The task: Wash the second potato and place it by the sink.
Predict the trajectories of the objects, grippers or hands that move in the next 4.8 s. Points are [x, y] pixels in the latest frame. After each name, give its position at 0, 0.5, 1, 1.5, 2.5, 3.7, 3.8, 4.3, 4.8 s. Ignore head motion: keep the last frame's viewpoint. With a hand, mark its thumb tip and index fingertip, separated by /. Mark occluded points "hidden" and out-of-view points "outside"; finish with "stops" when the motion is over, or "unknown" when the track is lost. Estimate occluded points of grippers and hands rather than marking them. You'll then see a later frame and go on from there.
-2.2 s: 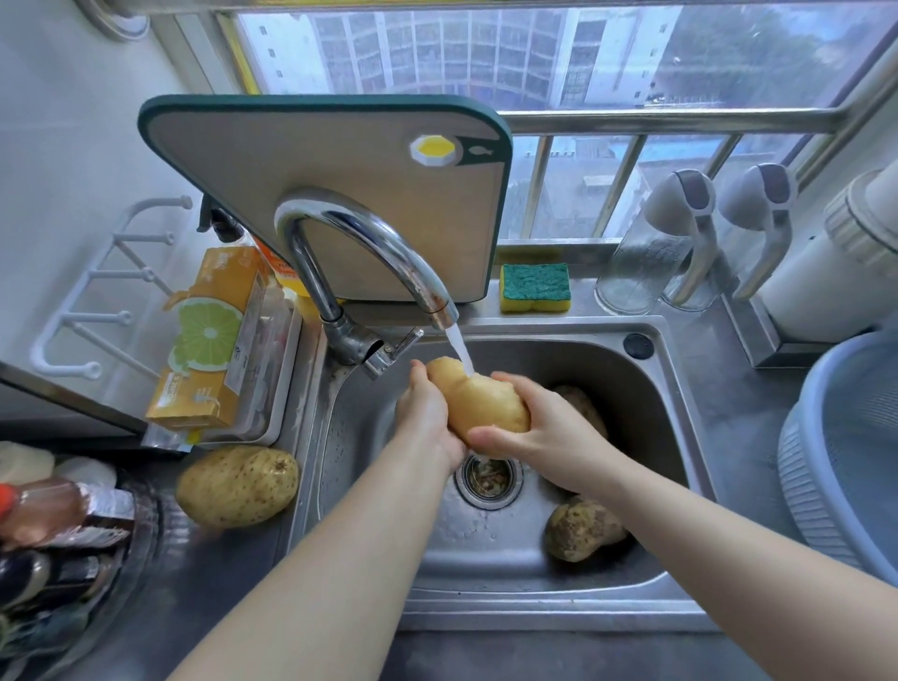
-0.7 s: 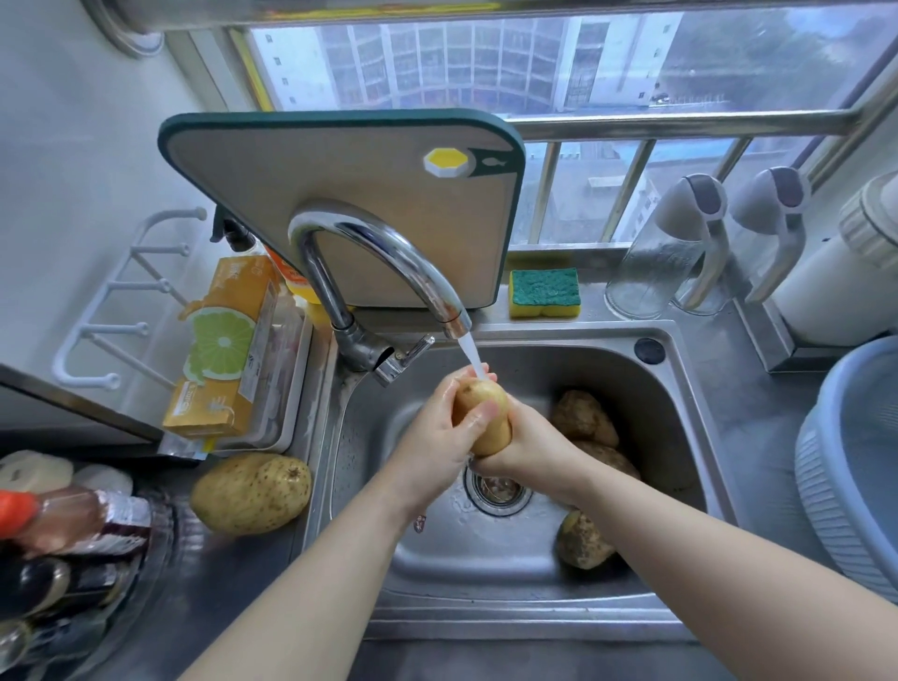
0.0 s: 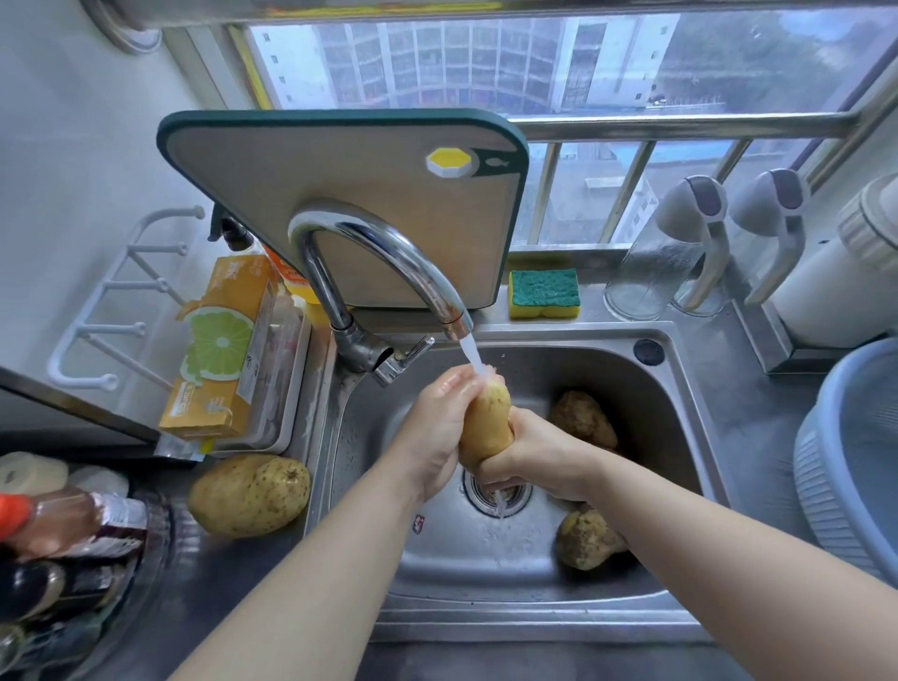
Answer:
long smooth yellow potato: [485, 421] [484, 431] [478, 416] [471, 394] [480, 413] [488, 407] [490, 408] [494, 402] [490, 399]
left hand: [483, 375]/[503, 371] [475, 381]/[493, 369] [471, 377]/[472, 370] [459, 393]/[457, 381] [441, 398]/[461, 414] [483, 365]/[489, 376] [468, 365]/[487, 375] [506, 377]/[498, 381] [482, 393]/[467, 370]
right hand: [480, 481]/[482, 454] [479, 483]/[463, 457] [484, 459]/[488, 418] [457, 375]/[494, 339] [445, 402]/[461, 383] [518, 344]/[491, 364] [515, 345]/[489, 365] [495, 336]/[484, 363] [514, 380]/[491, 379]

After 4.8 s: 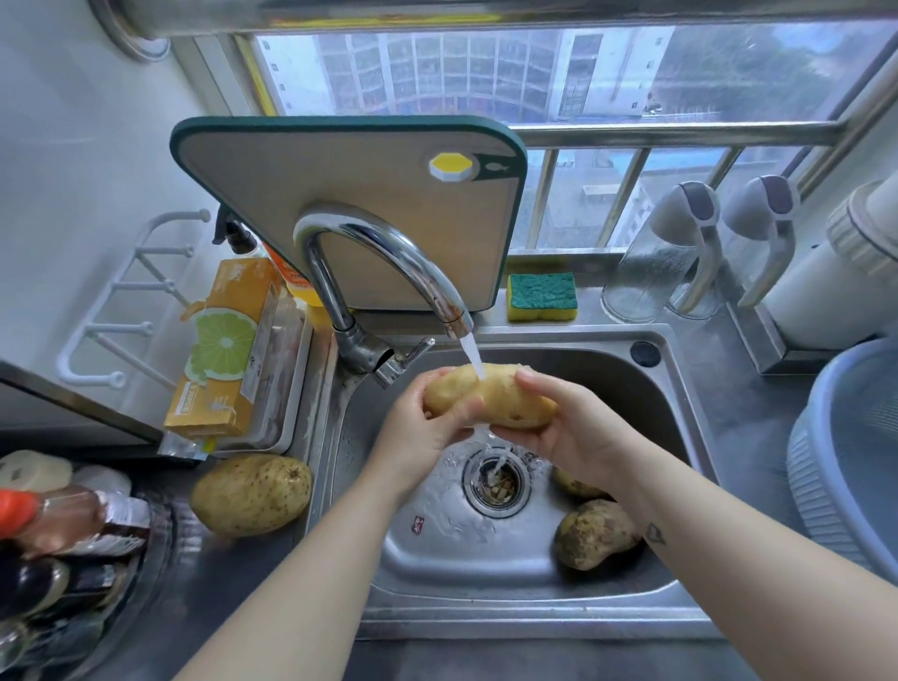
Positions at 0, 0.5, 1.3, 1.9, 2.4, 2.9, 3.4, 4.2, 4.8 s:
long smooth yellow potato: [490, 397] [488, 397] [475, 405] [480, 395] [458, 409] [521, 381] [481, 398] [500, 387] [480, 374]
left hand: [481, 392]/[467, 369] [437, 355]/[443, 357] [422, 353]/[454, 366] [439, 363]/[456, 377] [450, 392]/[438, 389] [497, 360]/[499, 363] [479, 419]/[449, 353] [468, 382]/[472, 359] [486, 356]/[448, 350]
right hand: [513, 378]/[491, 378] [476, 413]/[479, 382] [508, 371]/[485, 377] [460, 429]/[480, 347] [480, 361]/[472, 368] [573, 321]/[528, 333] [474, 358]/[471, 377] [520, 342]/[506, 358] [488, 331]/[486, 346]

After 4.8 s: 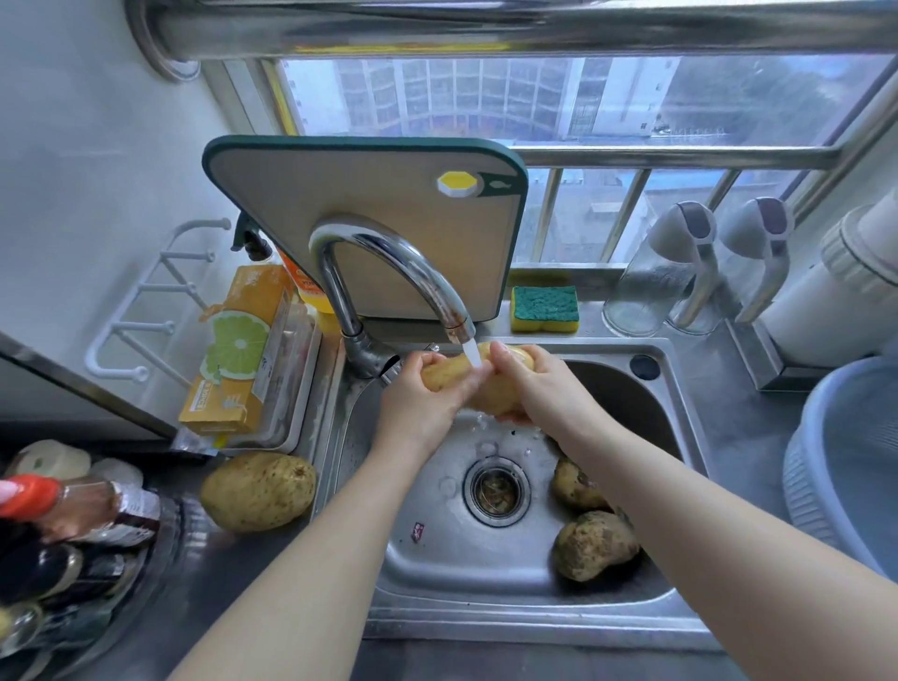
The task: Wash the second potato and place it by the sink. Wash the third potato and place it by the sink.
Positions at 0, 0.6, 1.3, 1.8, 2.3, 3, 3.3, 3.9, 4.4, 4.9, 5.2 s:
long smooth yellow potato: [481, 379] [485, 389] [447, 396] [490, 384] [511, 444] [358, 542] [273, 568] [264, 569] stops
plump speckled potato: [595, 546] [595, 546] [595, 546] [595, 546] [595, 546] [595, 546] [595, 546] [595, 546] [595, 546] [558, 538] [510, 491]
left hand: [487, 362]/[452, 357] [462, 382]/[464, 363] [407, 387]/[416, 381] [443, 375]/[457, 371] [462, 451]/[477, 432] [354, 561]/[354, 482] [277, 586]/[267, 510] [452, 540]/[458, 495] [486, 519]/[493, 484] [475, 505]/[478, 482] [485, 457]/[492, 455]
right hand: [490, 339]/[488, 354] [500, 362]/[497, 355] [471, 381]/[466, 358] [517, 402]/[508, 337] [500, 453]/[510, 407] [378, 520]/[388, 499] [371, 510]/[373, 510] [525, 512]/[516, 503] [572, 534]/[560, 524] [554, 556]/[534, 504] [496, 496]/[507, 442]

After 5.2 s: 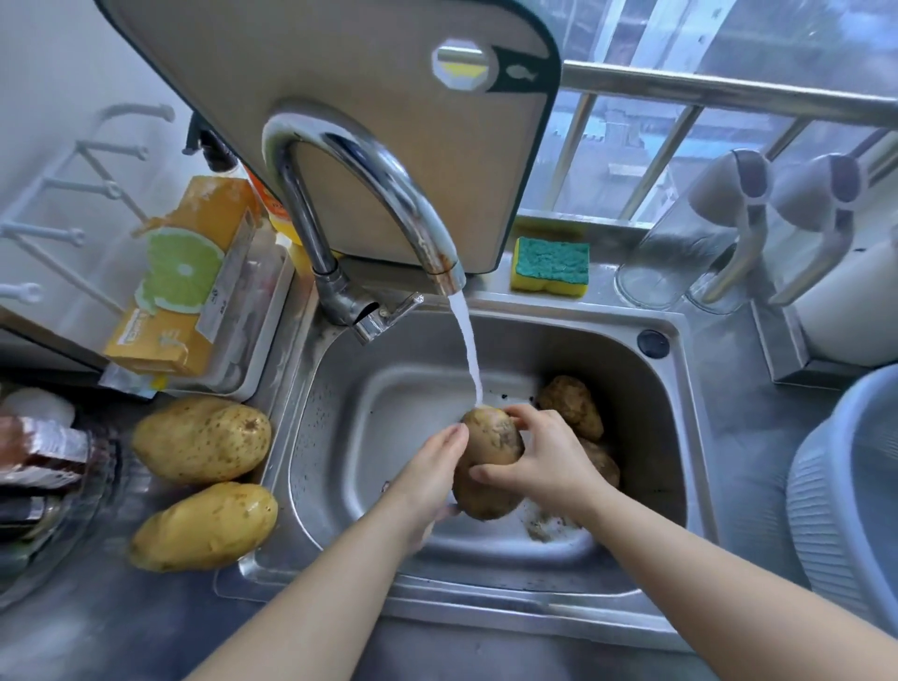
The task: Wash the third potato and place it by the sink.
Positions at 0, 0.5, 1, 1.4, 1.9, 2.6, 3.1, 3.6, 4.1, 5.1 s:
plump speckled potato: [488, 462] [471, 438] [463, 432] [452, 433] [448, 434] [453, 415] [455, 419] [452, 403] [461, 386] [463, 398]
left hand: [464, 426]/[473, 423] [436, 364]/[475, 392] [442, 360]/[477, 394] [474, 363]/[467, 382] [440, 365]/[483, 408] [431, 359]/[470, 380] [437, 359]/[463, 381] [453, 347]/[468, 361] [461, 338]/[473, 340] [457, 337]/[462, 359]
right hand: [471, 469]/[491, 411] [447, 390]/[447, 386] [441, 377]/[445, 377] [472, 368]/[448, 377] [452, 356]/[432, 365] [425, 375]/[473, 334] [435, 371]/[451, 348] [460, 396]/[454, 342] [465, 378]/[453, 328] [458, 387]/[452, 341]

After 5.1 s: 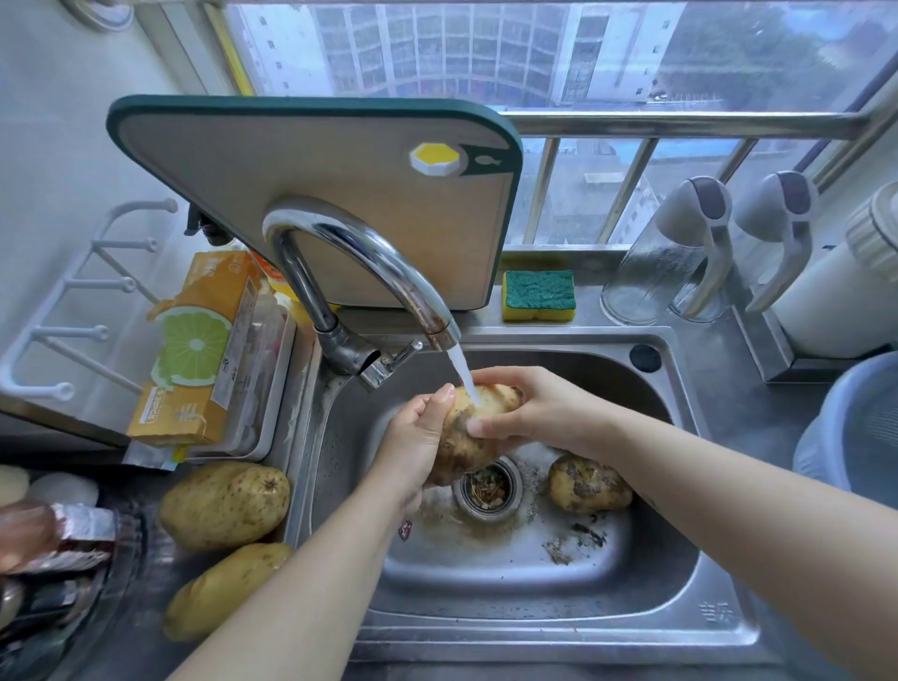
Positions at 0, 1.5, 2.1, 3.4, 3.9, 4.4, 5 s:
plump speckled potato: [470, 433] [482, 441] [478, 428] [492, 444] [487, 432] [488, 448] [465, 446]
left hand: [457, 380]/[464, 398] [454, 393]/[469, 394] [438, 381]/[462, 383] [444, 386]/[457, 393] [453, 373]/[483, 393] [461, 396]/[445, 397] [428, 385]/[434, 381]
right hand: [464, 427]/[453, 383] [487, 382]/[481, 402] [461, 408]/[479, 385] [455, 400]/[465, 418] [507, 395]/[492, 373] [489, 381]/[467, 406] [453, 428]/[444, 393]

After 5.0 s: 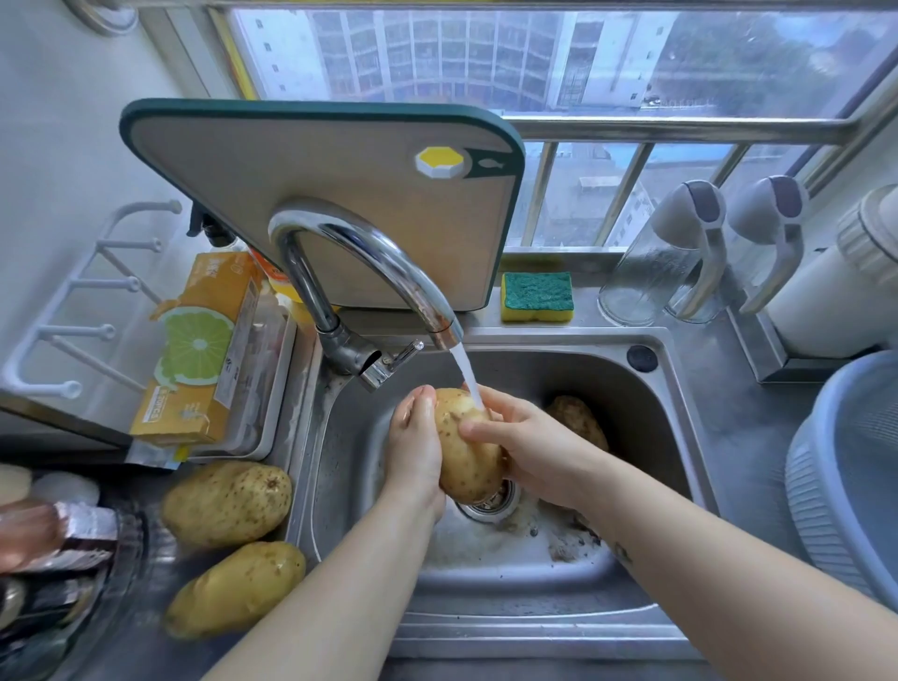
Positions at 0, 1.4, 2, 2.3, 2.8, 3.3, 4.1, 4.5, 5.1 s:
plump speckled potato: [466, 445] [476, 450] [472, 450] [468, 454] [455, 447] [477, 449] [490, 441] [476, 447] [479, 452]
left hand: [429, 385]/[434, 381] [444, 391]/[437, 384] [454, 396]/[436, 380] [432, 394]/[439, 392] [405, 385]/[426, 400] [489, 409]/[451, 396] [485, 403]/[462, 370] [428, 386]/[456, 386] [512, 424]/[451, 379]
right hand: [454, 427]/[444, 392] [456, 415]/[455, 392] [483, 394]/[462, 393] [459, 409]/[453, 408] [460, 407]/[447, 388] [497, 389]/[473, 405] [511, 391]/[477, 414] [443, 421]/[455, 401] [478, 407]/[458, 414]

